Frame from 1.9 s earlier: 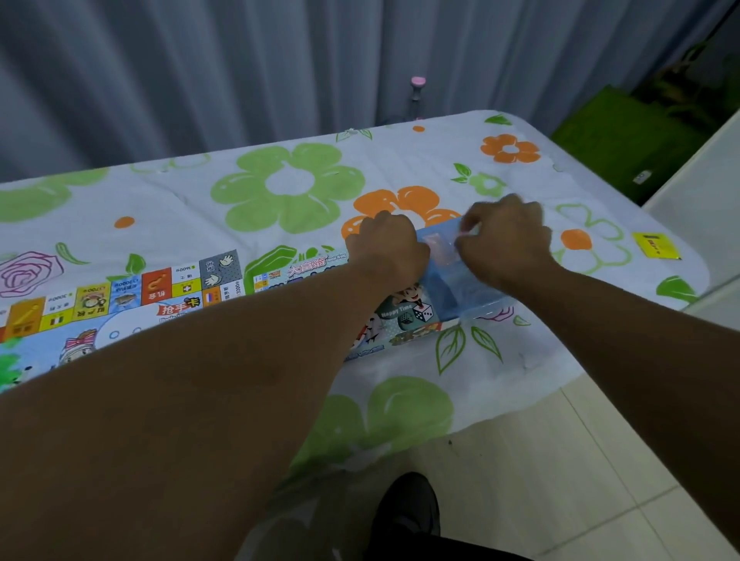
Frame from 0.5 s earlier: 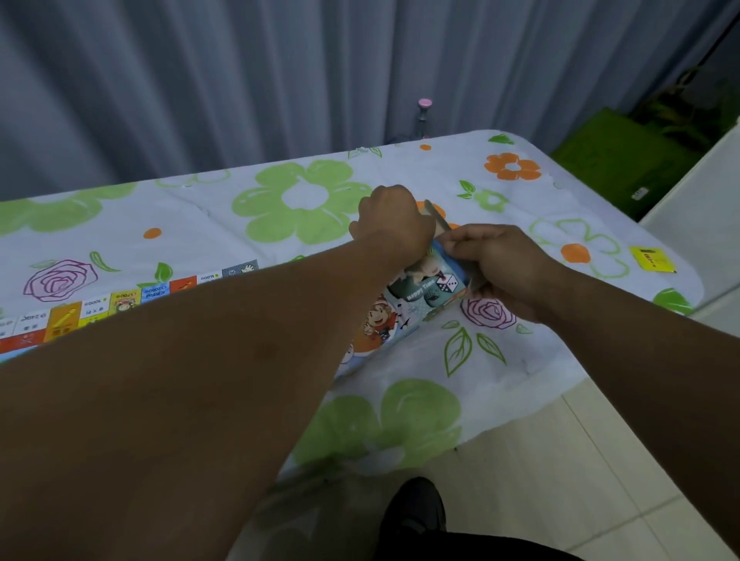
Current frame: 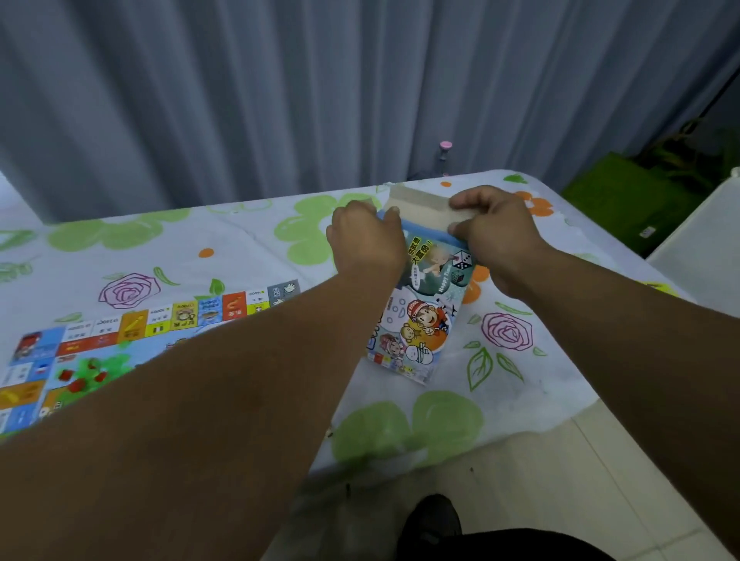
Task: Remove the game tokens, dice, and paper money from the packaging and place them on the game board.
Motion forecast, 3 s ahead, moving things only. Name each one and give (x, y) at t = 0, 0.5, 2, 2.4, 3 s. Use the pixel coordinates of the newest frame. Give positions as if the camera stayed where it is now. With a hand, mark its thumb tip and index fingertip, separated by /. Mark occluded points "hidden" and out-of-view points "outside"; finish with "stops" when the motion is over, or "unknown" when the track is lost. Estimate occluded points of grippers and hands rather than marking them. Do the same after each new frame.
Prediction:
cartoon-printed board game box: (419, 298) (408, 306) (404, 310) stops
left hand: (389, 203)/(376, 213) (360, 226)/(340, 212) (352, 218)/(353, 225) (355, 221)/(371, 215) (374, 225)/(356, 224)
right hand: (452, 227)/(449, 204) (442, 234)/(469, 203) (471, 241)/(459, 234) (467, 240)/(457, 234) (427, 267)/(426, 240)

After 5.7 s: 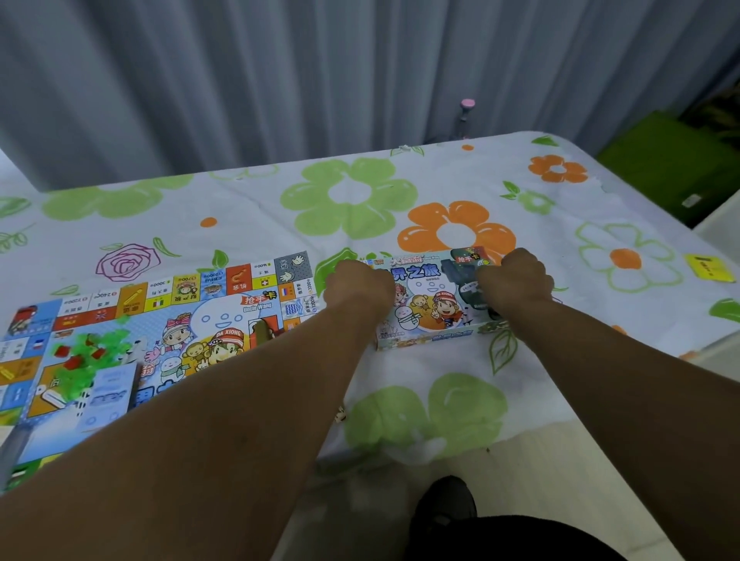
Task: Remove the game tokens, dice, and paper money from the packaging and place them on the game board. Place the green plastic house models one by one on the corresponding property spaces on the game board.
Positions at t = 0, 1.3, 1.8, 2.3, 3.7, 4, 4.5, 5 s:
cartoon-printed board game box: (430, 298) (456, 275) stops
left hand: (382, 276)/(376, 282) (64, 358)/(24, 380) outside outside (14, 357)/(39, 331) (21, 356)/(59, 328) (40, 359)/(72, 328) (43, 351)/(73, 329)
right hand: (481, 273)/(498, 273) (262, 293)/(275, 296) (142, 344)/(145, 335) (124, 343)/(133, 342) (74, 357)/(59, 369) (73, 322)/(72, 330) (86, 316)/(85, 323) (96, 307)/(94, 316)

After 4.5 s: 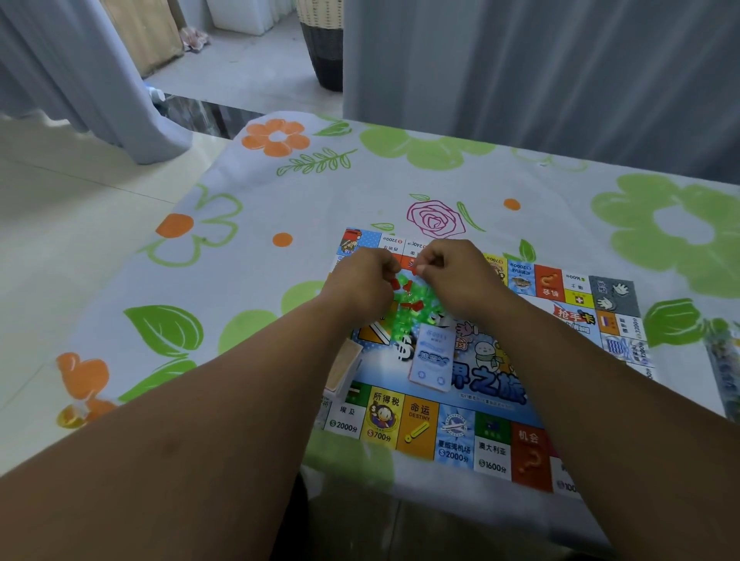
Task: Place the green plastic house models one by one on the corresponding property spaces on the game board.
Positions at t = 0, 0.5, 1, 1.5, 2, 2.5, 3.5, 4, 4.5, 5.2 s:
left hand: (373, 286)/(395, 267) (379, 281)/(398, 269) (360, 266)/(378, 256) (351, 283)/(363, 261) (360, 280)/(368, 265) (358, 280)/(366, 264) (365, 281)/(372, 248) (364, 272)/(368, 247) (357, 279)/(368, 265) (364, 278)/(371, 272)
right hand: (419, 263)/(414, 270) (429, 259)/(422, 266) (409, 259)/(403, 265) (383, 261)/(377, 268) (388, 271)/(379, 269) (407, 265)/(393, 261) (394, 272)/(402, 278) (402, 265)/(406, 270) (389, 273)/(393, 277) (380, 281)/(388, 276)

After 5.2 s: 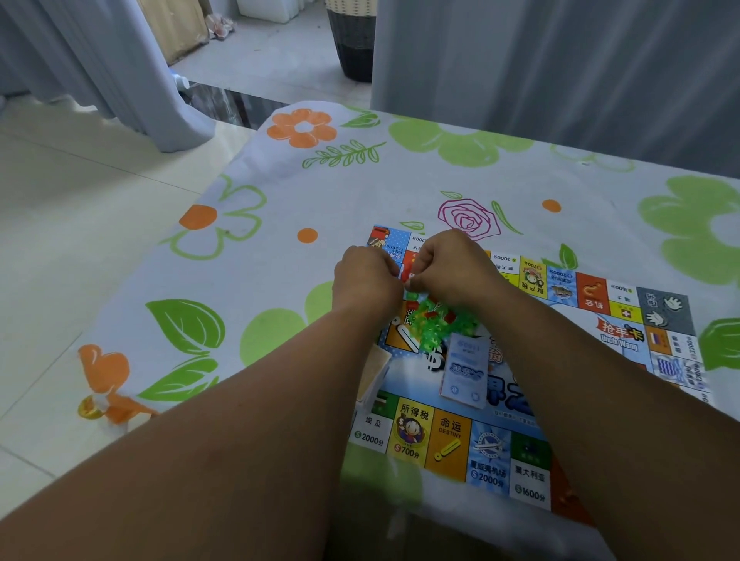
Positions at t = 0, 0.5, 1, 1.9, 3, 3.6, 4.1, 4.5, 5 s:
right hand: (408, 283)/(417, 279) (405, 282)/(407, 274) (407, 285)/(408, 277) (442, 296)/(420, 290) (428, 279)/(429, 272) (422, 260)/(426, 262) (412, 280)/(419, 263) (414, 271)/(419, 272) (417, 269)/(420, 265)

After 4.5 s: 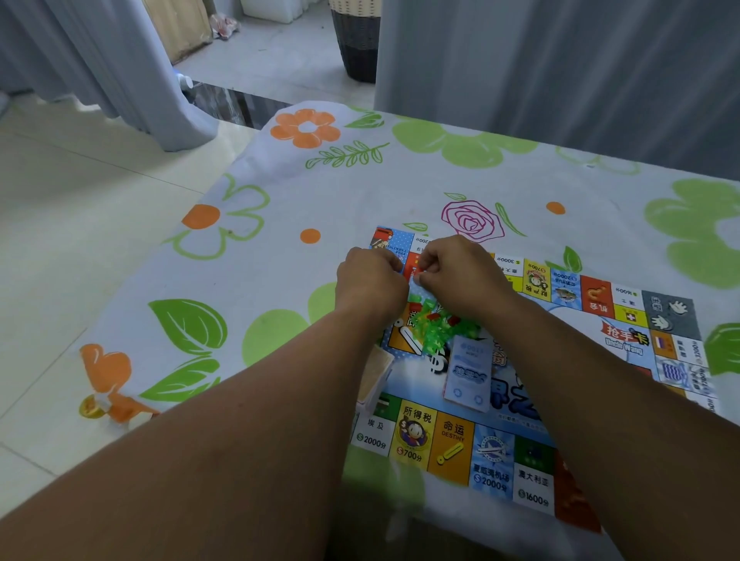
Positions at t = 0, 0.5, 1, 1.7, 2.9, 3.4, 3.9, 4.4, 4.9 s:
right hand: (417, 273)/(422, 273) (420, 271)/(423, 266) (400, 306)/(430, 290) (426, 277)/(440, 273) (413, 286)/(429, 275) (411, 289)/(423, 279) (409, 287)/(421, 276) (408, 289)/(420, 262) (439, 284)/(434, 274)

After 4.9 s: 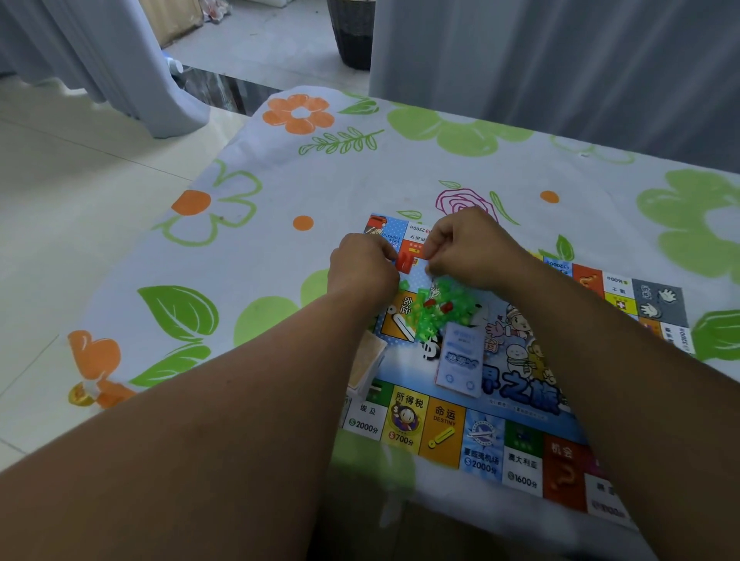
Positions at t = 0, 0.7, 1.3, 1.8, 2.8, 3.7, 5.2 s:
small red plastic house: (429, 303) (428, 302) (424, 265) (421, 258) hidden hidden hidden
right hand: (432, 271)/(427, 261) (437, 299)/(425, 300) (431, 268)/(432, 267) (423, 253)/(428, 260) (420, 263)/(423, 259) (418, 266)/(420, 255) (437, 307)/(455, 292)

